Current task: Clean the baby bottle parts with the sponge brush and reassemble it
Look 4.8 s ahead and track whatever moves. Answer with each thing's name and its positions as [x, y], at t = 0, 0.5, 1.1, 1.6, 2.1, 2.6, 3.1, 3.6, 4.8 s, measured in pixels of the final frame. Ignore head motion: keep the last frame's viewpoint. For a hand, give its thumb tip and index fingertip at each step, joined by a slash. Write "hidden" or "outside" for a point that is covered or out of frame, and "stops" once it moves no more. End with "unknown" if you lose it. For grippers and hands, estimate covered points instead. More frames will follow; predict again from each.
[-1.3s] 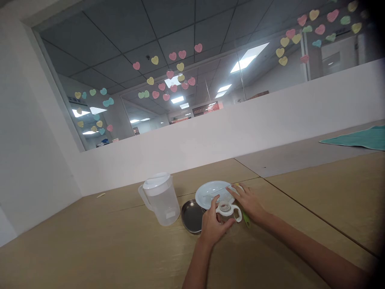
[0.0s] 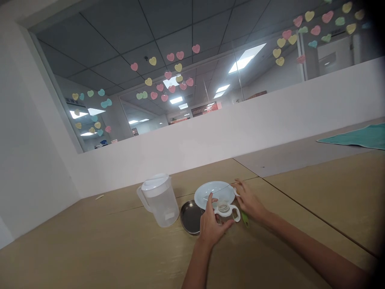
translucent pitcher with white lid: [160, 201] [159, 197] [161, 193] [181, 191] [182, 190] [193, 194] [167, 192] [152, 199] [159, 199]
left hand: [233, 222]/[212, 194] [175, 202]/[158, 202] [172, 204]/[149, 205] [181, 205]/[170, 196] [183, 206]/[168, 197] [188, 208]/[176, 198] [178, 204]/[154, 205] [171, 204]/[145, 214] [175, 204]/[150, 211]
right hand: [238, 195]/[230, 186] [229, 196]/[226, 194] [233, 201]/[230, 207] [230, 204]/[228, 208] stops

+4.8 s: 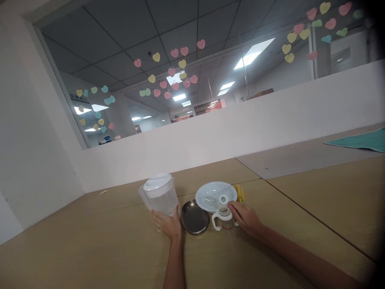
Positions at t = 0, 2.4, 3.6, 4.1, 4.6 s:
yellow sponge brush with green handle: [242, 199] [242, 199] [242, 200] [244, 189] [247, 178]
bottle straw with white weighted ball: hidden [223, 197] [211, 203] [208, 203] [198, 195]
left hand: [176, 203]/[152, 209] [227, 196]/[227, 194] [216, 207]/[216, 208] [217, 206]/[214, 202] [203, 195]/[193, 187]
right hand: [231, 208]/[228, 211] [241, 207]/[244, 212] [243, 204]/[247, 210] unknown

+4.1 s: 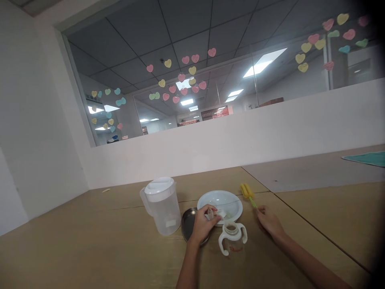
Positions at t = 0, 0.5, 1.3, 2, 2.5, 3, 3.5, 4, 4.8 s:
yellow sponge brush with green handle: [251, 202] [255, 190] [228, 204] [230, 206] [235, 202] [228, 211] [229, 209] [226, 204] [231, 196]
clear bottle cap: hidden [210, 211] [210, 211] [210, 211] [209, 210] [207, 209] [209, 207] [206, 199] [190, 211]
bottle straw with white weighted ball: [211, 214] [200, 203] [203, 200] [193, 210] [188, 227] stops
left hand: [220, 217]/[217, 213] [205, 203]/[196, 194] [205, 201]/[198, 198] [191, 211]/[191, 205] [213, 210]/[212, 212] [212, 211]/[210, 203] [217, 213]/[215, 204] [209, 209]/[207, 198] [192, 206]/[186, 203]

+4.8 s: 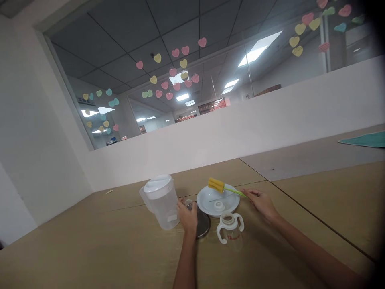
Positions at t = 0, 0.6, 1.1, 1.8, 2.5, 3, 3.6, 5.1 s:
yellow sponge brush with green handle: [228, 189] [237, 184] [237, 180] [230, 196] [233, 200] [226, 207] [230, 200] [231, 191]
white bottle collar ring: [219, 206] [219, 206] [219, 206] [219, 206] [219, 206] [205, 212] [207, 209] hidden
clear silicone nipple: hidden hidden [221, 202] [202, 207] [195, 213] hidden hidden [203, 225]
left hand: [191, 201]/[185, 199] [196, 210]/[192, 200] [219, 202]/[224, 197] [199, 203]/[200, 203] [198, 212]/[200, 214] [208, 210]/[209, 205] [209, 210]/[207, 209] unknown
right hand: [242, 190]/[242, 196] [250, 189]/[249, 188] [252, 185]/[254, 189] [248, 190]/[254, 200] [243, 194]/[248, 202] [235, 199]/[242, 207] [242, 193]/[248, 202] [251, 186]/[254, 194]

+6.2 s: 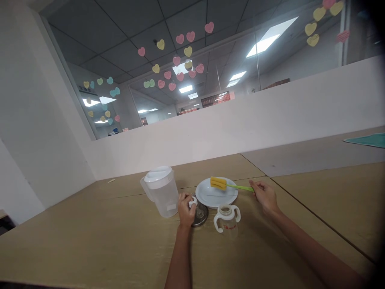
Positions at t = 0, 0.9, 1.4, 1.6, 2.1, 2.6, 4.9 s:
baby bottle with white handles: [227, 219] [227, 219] [245, 221] [240, 215] [205, 197] [208, 200] [215, 202]
yellow sponge brush with green handle: [230, 186] [232, 186] [231, 187] [231, 187] [230, 187] [236, 193] [246, 186]
white bottle collar ring: [193, 202] [200, 211] stops
left hand: [194, 203]/[194, 204] [199, 205]/[198, 204] [252, 234]/[239, 214] [246, 227]/[236, 210] [211, 198]/[200, 186] [212, 203]/[211, 190] [217, 208]/[207, 194]
right hand: [250, 181]/[252, 189] [251, 180]/[252, 189] [250, 181]/[253, 190] [251, 181]/[255, 190] [243, 180]/[245, 185] [251, 179]/[257, 184] [259, 188]/[260, 187]

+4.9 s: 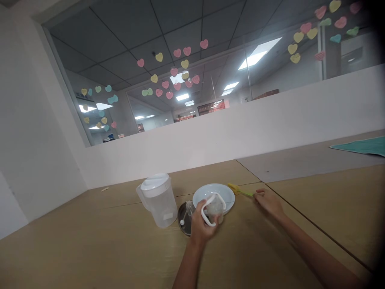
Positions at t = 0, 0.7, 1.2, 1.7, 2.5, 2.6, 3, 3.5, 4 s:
baby bottle with white handles: [213, 210] [226, 220] stops
bottle straw with white weighted ball: [183, 219] [183, 219] [183, 219] [183, 219] [183, 219] [183, 218] [181, 214] [184, 209] [185, 194]
thin wire straw brush: hidden [216, 204] [217, 204] [219, 203] [217, 205] [218, 204] [217, 202] [210, 194] [207, 194]
left hand: [215, 216]/[205, 201] [231, 230]/[221, 210] [229, 239]/[217, 206] [221, 222]/[216, 211] [216, 220]/[213, 211] [202, 212]/[202, 208] [183, 217]/[186, 218] [183, 214]/[184, 208] [182, 202]/[177, 192]
right hand: [256, 194]/[257, 194] [230, 203]/[226, 202] [232, 209]/[228, 204] [231, 206]/[229, 202] [232, 211]/[229, 205] [233, 203]/[230, 199] [233, 201]/[233, 201] [219, 190]/[215, 189] [209, 180]/[210, 188]

